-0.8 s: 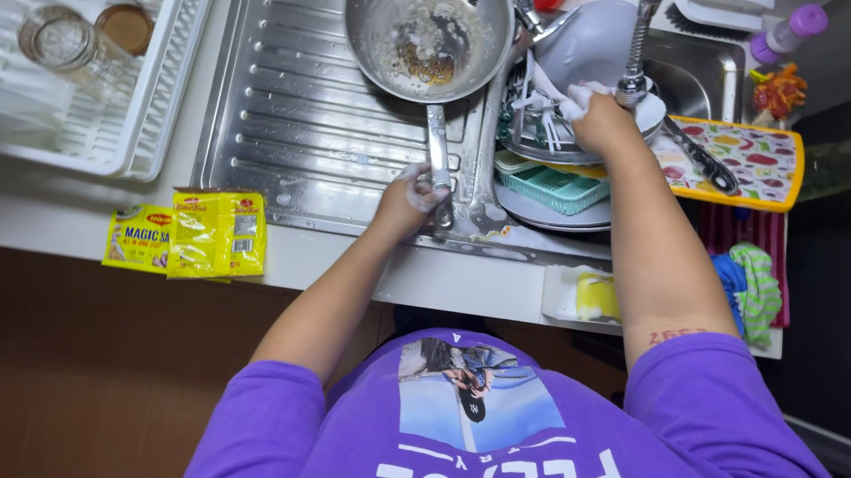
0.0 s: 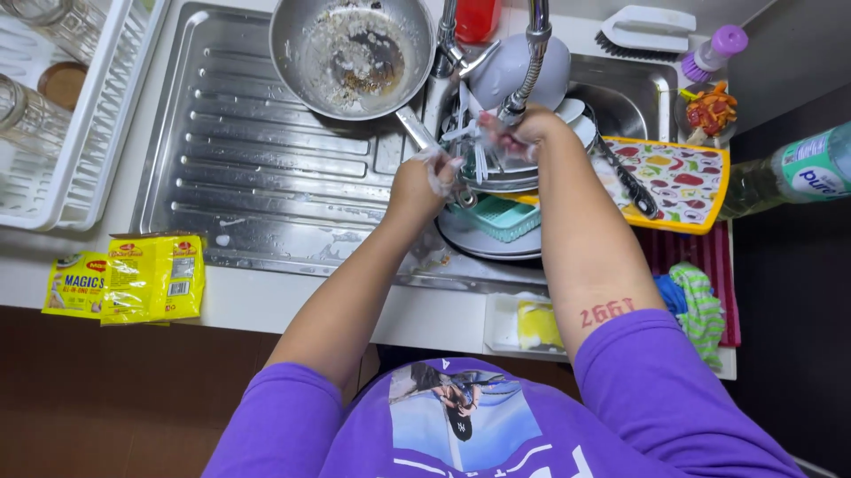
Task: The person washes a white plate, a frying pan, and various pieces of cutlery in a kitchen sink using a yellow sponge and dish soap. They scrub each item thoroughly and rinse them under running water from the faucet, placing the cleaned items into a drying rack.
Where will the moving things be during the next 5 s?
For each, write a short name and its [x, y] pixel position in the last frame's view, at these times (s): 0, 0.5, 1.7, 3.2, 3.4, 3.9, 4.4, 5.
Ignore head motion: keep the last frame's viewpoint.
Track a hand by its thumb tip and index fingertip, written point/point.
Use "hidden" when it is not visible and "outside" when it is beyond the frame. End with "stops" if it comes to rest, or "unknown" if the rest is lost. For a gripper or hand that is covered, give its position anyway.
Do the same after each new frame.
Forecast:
dirty steel frying pan: [352, 53] [422, 52] stops
flexible chrome faucet spout: [521, 93] [521, 93] [521, 93] [582, 53] [584, 58] [578, 59] [579, 54] [595, 56]
left hand: [460, 162]/[447, 170] [546, 106]/[546, 102] [554, 105]/[561, 76] [500, 139]/[505, 112] [360, 171]/[328, 140] [483, 174]/[435, 130] [460, 153]/[459, 138] [488, 161]/[459, 116]
right hand: [488, 117]/[484, 126] [581, 96]/[567, 80] [584, 64]/[572, 70] [555, 75]/[563, 54] [566, 80]/[574, 55] [560, 75]/[570, 61] [559, 62]/[572, 56] [576, 68]/[588, 52]

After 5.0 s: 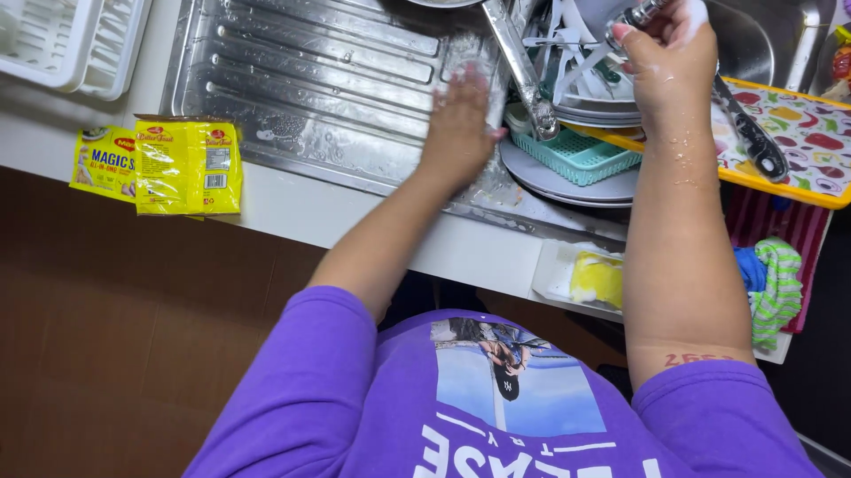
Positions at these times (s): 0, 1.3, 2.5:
flexible chrome faucet spout: [641, 15] [604, 23] [604, 23]
left hand: [498, 127]/[472, 69] [480, 165]/[475, 161] [420, 161]/[417, 163]
right hand: [617, 26]/[637, 7] [555, 74]/[550, 53] outside

